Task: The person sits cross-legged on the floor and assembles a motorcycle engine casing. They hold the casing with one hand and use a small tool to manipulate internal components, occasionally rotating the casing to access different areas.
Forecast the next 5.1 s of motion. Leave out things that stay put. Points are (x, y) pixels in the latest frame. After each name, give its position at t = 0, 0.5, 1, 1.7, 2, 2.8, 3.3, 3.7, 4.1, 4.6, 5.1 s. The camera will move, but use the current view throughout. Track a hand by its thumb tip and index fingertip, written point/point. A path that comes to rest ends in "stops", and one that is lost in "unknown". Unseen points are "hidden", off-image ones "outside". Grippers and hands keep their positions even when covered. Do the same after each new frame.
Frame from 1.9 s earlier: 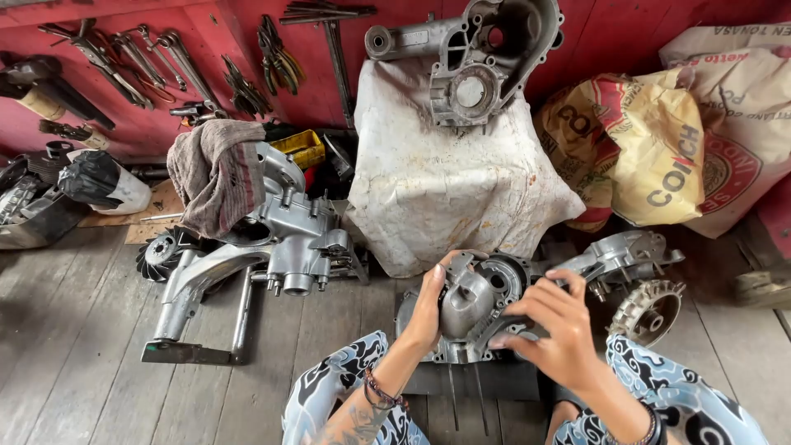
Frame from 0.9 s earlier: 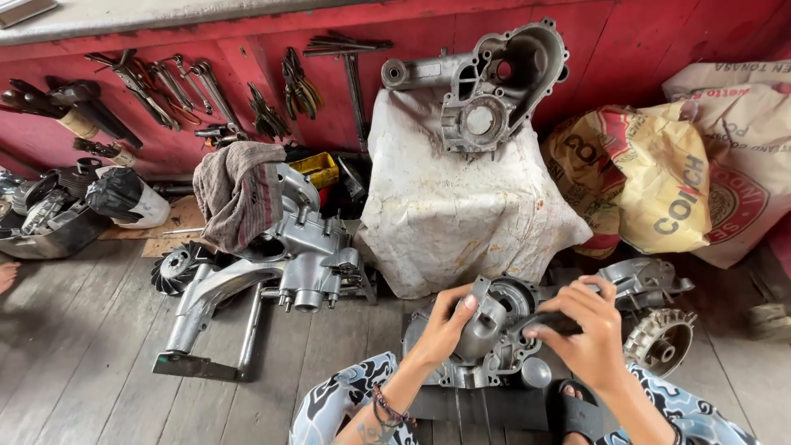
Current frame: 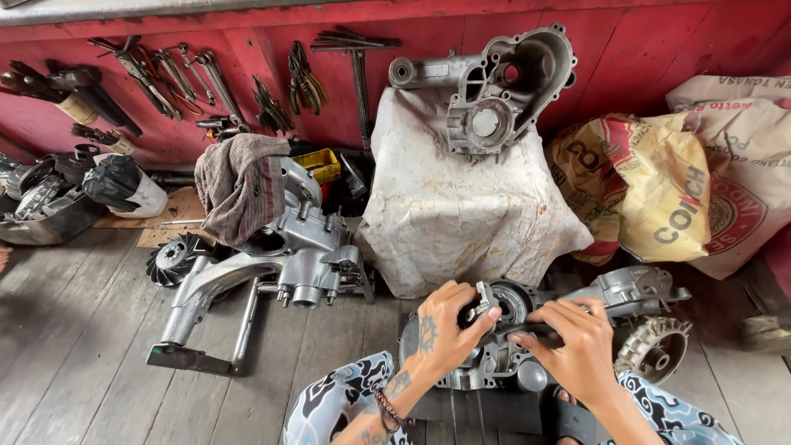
small domed silver engine housing: (480, 311) (475, 319) (466, 316) (476, 325) (478, 321) (475, 323) (484, 322) (483, 333) stops
small dark-handled brush: (529, 330) (514, 347) (521, 314) (513, 349) (510, 335) (530, 324) (557, 332) (540, 345) stops
left hand: (498, 306)/(466, 320) (472, 284)/(461, 312) (463, 277)/(444, 311) (450, 290)/(495, 306) (461, 280)/(502, 290) (443, 276)/(490, 302) (476, 282)/(470, 280) (486, 292)/(482, 293) (494, 299)/(481, 294) stops
right hand: (509, 337)/(534, 327) (485, 363)/(509, 344) (519, 324)/(515, 314) (505, 348)/(509, 320) (515, 351)/(521, 328) (535, 335)/(533, 313) (534, 344)/(541, 321) (510, 363)/(522, 338) (513, 354)/(527, 335) (510, 358)/(525, 341) (509, 361)/(521, 337)

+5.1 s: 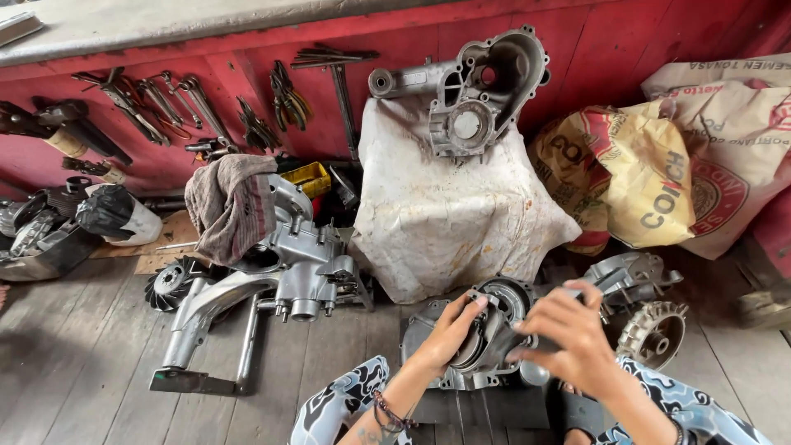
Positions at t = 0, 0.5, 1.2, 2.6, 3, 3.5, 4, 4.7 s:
small domed silver engine housing: (482, 333) (479, 332) (475, 330) (476, 326) (473, 325) (464, 322) (461, 321) (441, 308)
small dark-handled brush: (534, 342) (518, 364) (524, 352) (525, 341) (515, 348) (509, 355) (515, 348) (495, 342)
left hand: (484, 298)/(471, 294) (478, 293)/(462, 290) (474, 291)/(458, 288) (470, 289)/(455, 285) (450, 287)/(452, 286) (428, 287)/(428, 282) (428, 287)/(449, 306) (409, 302)/(426, 283)
right hand: (504, 356)/(513, 332) (490, 387)/(499, 359) (495, 365)/(509, 341) (496, 352)/(511, 329) (491, 348)/(507, 339) (482, 354)/(500, 352) (491, 341)/(506, 345) (471, 343)/(494, 349)

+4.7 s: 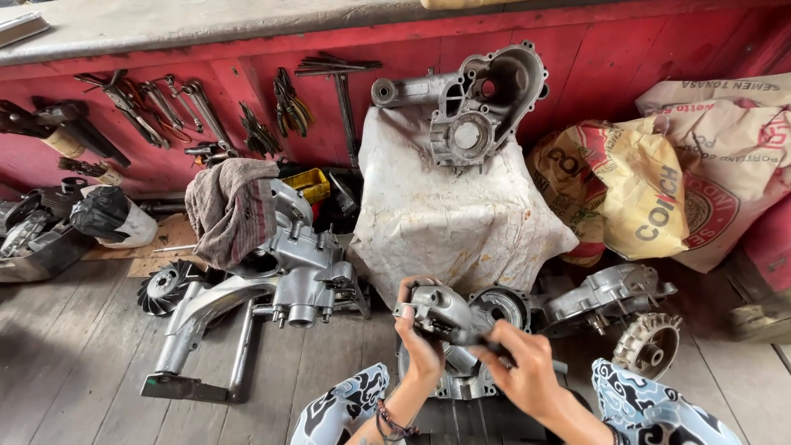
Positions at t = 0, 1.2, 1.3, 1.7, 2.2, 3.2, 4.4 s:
small domed silver engine housing: (441, 313) (455, 331) (441, 320) (446, 324) (457, 323) (447, 323) (445, 324)
small dark-handled brush: (494, 347) (508, 348) (500, 343) (506, 350) (512, 349) (503, 350) (505, 330)
left hand: (409, 307)/(426, 288) (432, 327)/(459, 308) (414, 321)/(439, 294) (419, 322)/(446, 300) (438, 320)/(457, 298) (428, 311)/(454, 294) (416, 310)/(449, 296)
right hand: (471, 348)/(493, 354) (488, 346)/(505, 347) (482, 342)/(496, 346) (481, 348)/(502, 353) (491, 344)/(508, 349) (482, 355)/(500, 354) (486, 330)/(498, 337)

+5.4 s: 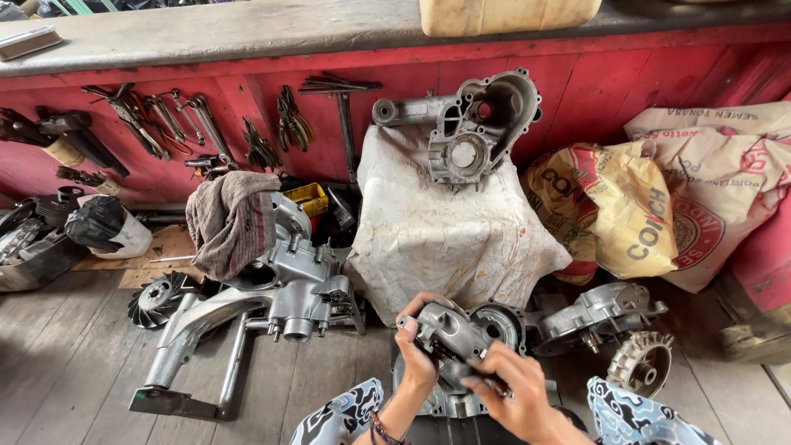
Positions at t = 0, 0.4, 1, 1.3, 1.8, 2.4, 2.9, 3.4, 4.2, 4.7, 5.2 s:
small dark-handled brush: (492, 379) (519, 349) (500, 373) (493, 378) (497, 373) (496, 366) (492, 377) (501, 364) (507, 354) (503, 368) (500, 368)
left hand: (415, 321)/(448, 310) (418, 319)/(454, 311) (411, 322)/(446, 311) (403, 316)/(439, 309) (405, 311)/(440, 308) (401, 312)/(436, 306) (404, 314)/(437, 309) (413, 319)/(443, 312) (427, 326)/(455, 316) (420, 325)/(453, 314) (416, 324)/(446, 312)
right hand: (463, 378)/(481, 378) (498, 347)/(506, 347) (474, 369)/(497, 373) (466, 378)/(484, 372) (471, 368)/(487, 366) (474, 365)/(492, 369) (468, 375)/(480, 369) (477, 363)/(499, 370) (488, 351)/(506, 360) (479, 367)/(500, 372) (473, 366)/(501, 370)

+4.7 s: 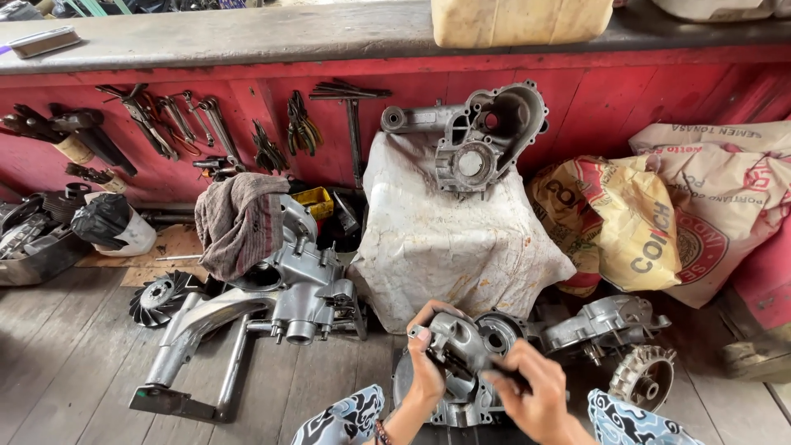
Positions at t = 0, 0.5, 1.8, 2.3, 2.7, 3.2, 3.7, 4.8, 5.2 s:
small domed silver engine housing: (454, 344) (452, 343) (457, 346) (460, 344) (465, 345) (469, 350) (477, 352) (468, 344) (463, 352)
small dark-handled brush: (509, 376) (505, 376) (506, 378) (501, 385) (516, 349) (522, 356) (534, 345) (521, 341) (515, 350)
left hand: (428, 329)/(460, 320) (424, 328)/(453, 318) (428, 329)/(456, 322) (429, 326)/(460, 323) (441, 297)/(442, 307) (477, 314)/(454, 316) (485, 314)/(466, 322) (455, 307)/(450, 319) (447, 304)/(486, 331)
right hand: (485, 374)/(505, 379) (479, 372)/(506, 378) (479, 380)/(502, 386) (478, 382)/(495, 384) (501, 353)/(505, 347) (506, 363)/(504, 345) (512, 341)/(507, 338) (496, 342)/(518, 342) (490, 350)/(511, 354)

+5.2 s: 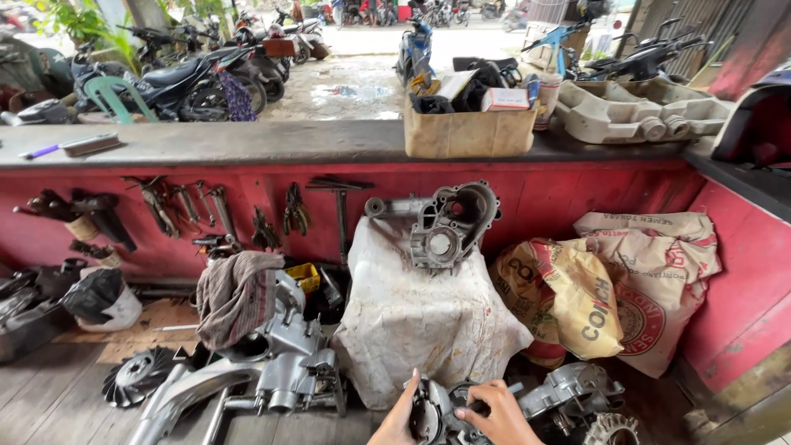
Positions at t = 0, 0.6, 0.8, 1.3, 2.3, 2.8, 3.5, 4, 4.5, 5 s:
small domed silver engine housing: (433, 412) (424, 401) (423, 398) (428, 399) (431, 403) (430, 408) (433, 412) (439, 410) (437, 417) (433, 424)
small dark-handled brush: (476, 407) (470, 409) (474, 403) (462, 412) (480, 395) (465, 422) (470, 431) (474, 424) (480, 418) (485, 403)
left hand: (418, 367)/(453, 392) (405, 363)/(439, 382) (402, 358)/(440, 376) (405, 360)/(446, 382) (424, 367)/(451, 390) (427, 369)/(434, 385) (432, 378)/(445, 396) (436, 368)/(450, 390) (442, 372)/(433, 387) (450, 383)/(433, 399)
right hand: (455, 407)/(474, 412) (451, 412)/(465, 414) (453, 407)/(471, 406) (440, 419)/(464, 417) (460, 397)/(474, 398) (442, 434)/(459, 424) outside/(469, 432) (452, 436)/(473, 431) (456, 432)/(475, 417) (464, 414)/(487, 403)

